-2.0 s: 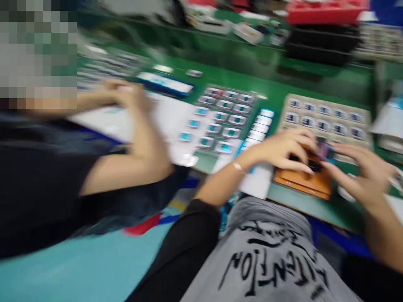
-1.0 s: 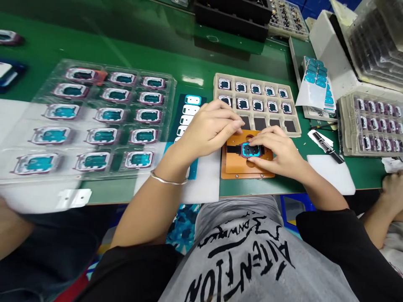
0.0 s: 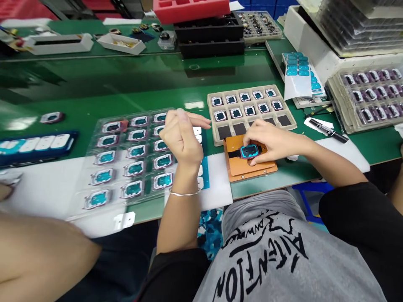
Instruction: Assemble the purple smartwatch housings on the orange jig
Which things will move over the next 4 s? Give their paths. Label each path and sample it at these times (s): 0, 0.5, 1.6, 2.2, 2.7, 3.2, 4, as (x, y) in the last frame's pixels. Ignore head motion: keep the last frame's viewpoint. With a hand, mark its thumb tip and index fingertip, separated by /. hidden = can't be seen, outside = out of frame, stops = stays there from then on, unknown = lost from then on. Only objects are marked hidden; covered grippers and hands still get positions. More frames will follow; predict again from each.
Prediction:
purple smartwatch housing: (250, 151) (245, 137) (230, 134) (209, 125) (215, 127) (207, 106) (168, 97)
blue film strip of white-backed screens: (201, 164) (201, 164) (201, 164) (201, 164) (201, 164) (201, 164) (202, 155)
white backing paper piece: hidden (243, 140) (285, 128) (290, 146) hidden hidden hidden
left hand: (179, 113)/(210, 129) (253, 162)/(245, 124) (236, 157)/(232, 117) (187, 128)/(212, 117) (212, 152)/(206, 102) (204, 116)/(190, 92) (207, 135)/(192, 134)
right hand: (245, 162)/(247, 146) (250, 135)/(246, 135) (285, 127)/(290, 124) (286, 143)/(288, 145) (257, 151)/(249, 147) (214, 114)/(217, 116) (200, 124)/(195, 119)

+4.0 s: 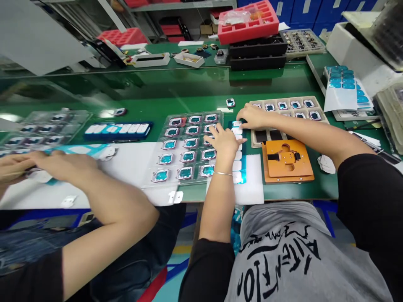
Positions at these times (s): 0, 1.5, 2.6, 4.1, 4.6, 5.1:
black watch screen with white backing: hidden (252, 119) (285, 157) (314, 113) (305, 127) (285, 158)
blue film strip of white-backed screens: (238, 155) (245, 156) (239, 155) (237, 162) (240, 142) (240, 142)
left hand: (244, 139)/(232, 136) (260, 126)/(252, 128) (244, 139)/(236, 118) (245, 137)/(236, 129) (253, 130)/(250, 123) (277, 146)/(274, 148)
right hand: (240, 128)/(236, 124) (252, 127)/(248, 119) (285, 157)/(281, 155) (315, 116)/(317, 109) (307, 129)/(304, 119) (282, 157)/(280, 155)

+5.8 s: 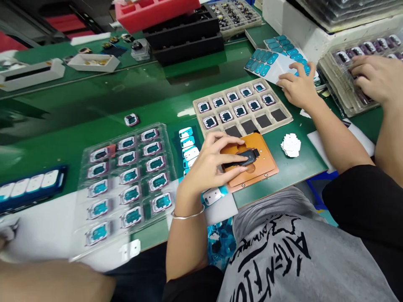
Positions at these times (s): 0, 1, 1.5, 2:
sheet of blue adhesive gaskets: (271, 65) hidden hidden (275, 55)

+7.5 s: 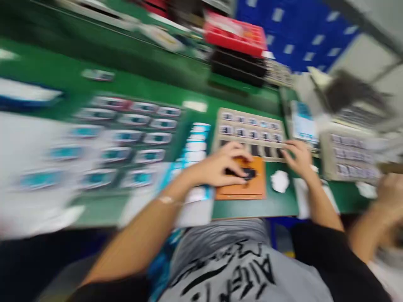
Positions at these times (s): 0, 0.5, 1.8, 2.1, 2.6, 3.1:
purple smartwatch housing: (278, 138) (284, 141) (266, 173) (262, 174) (261, 176) (262, 177)
left hand: (253, 190)/(253, 187) (251, 184)/(251, 184) (242, 148)/(242, 151) (240, 147)/(239, 151) stops

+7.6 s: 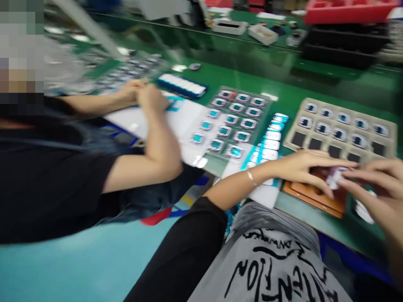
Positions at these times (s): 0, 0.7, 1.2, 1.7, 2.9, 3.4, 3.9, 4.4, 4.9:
purple smartwatch housing: (334, 178) (330, 157) (296, 138) (305, 133) (297, 122) (287, 117) stops
white backing paper piece: (337, 177) (388, 208) (369, 207) hidden hidden hidden hidden hidden hidden
pile of white backing papers: (365, 211) (365, 211) (365, 211) (365, 211) (362, 201) (363, 203) (366, 205) (365, 201) (361, 200)
left hand: (331, 195)/(361, 175) (323, 171)/(343, 145) (279, 122)/(316, 129) (289, 121)/(322, 126) (283, 107)/(314, 113) (271, 96)/(309, 106) (266, 98)/(310, 111) (263, 99)/(304, 106) (264, 95)/(308, 107)
right hand: (345, 178)/(338, 176) (400, 208)/(392, 207) (375, 204)/(366, 202) (387, 201)/(378, 194) (363, 211)/(349, 196) (362, 211)/(347, 202) (370, 206)/(355, 194) (363, 212)/(351, 202) (365, 209)/(354, 204)

